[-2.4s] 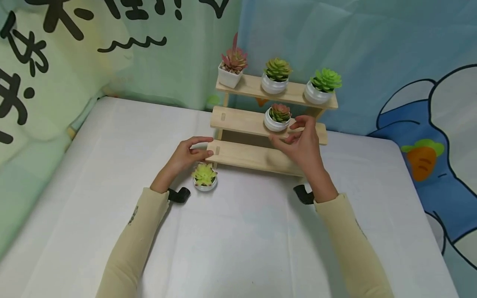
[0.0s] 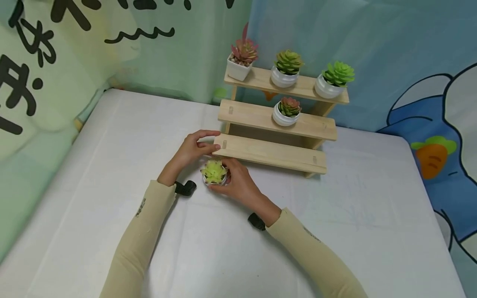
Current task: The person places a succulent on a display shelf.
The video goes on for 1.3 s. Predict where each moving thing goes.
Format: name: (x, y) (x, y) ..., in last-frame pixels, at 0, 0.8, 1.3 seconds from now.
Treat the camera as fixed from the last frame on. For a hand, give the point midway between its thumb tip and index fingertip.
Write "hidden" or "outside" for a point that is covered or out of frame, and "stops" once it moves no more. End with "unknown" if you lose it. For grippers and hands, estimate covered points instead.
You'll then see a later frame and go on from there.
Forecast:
yellow-green succulent in a white pot: (215, 174) (255, 164) (280, 152)
right hand: (231, 174) (269, 165) (292, 153)

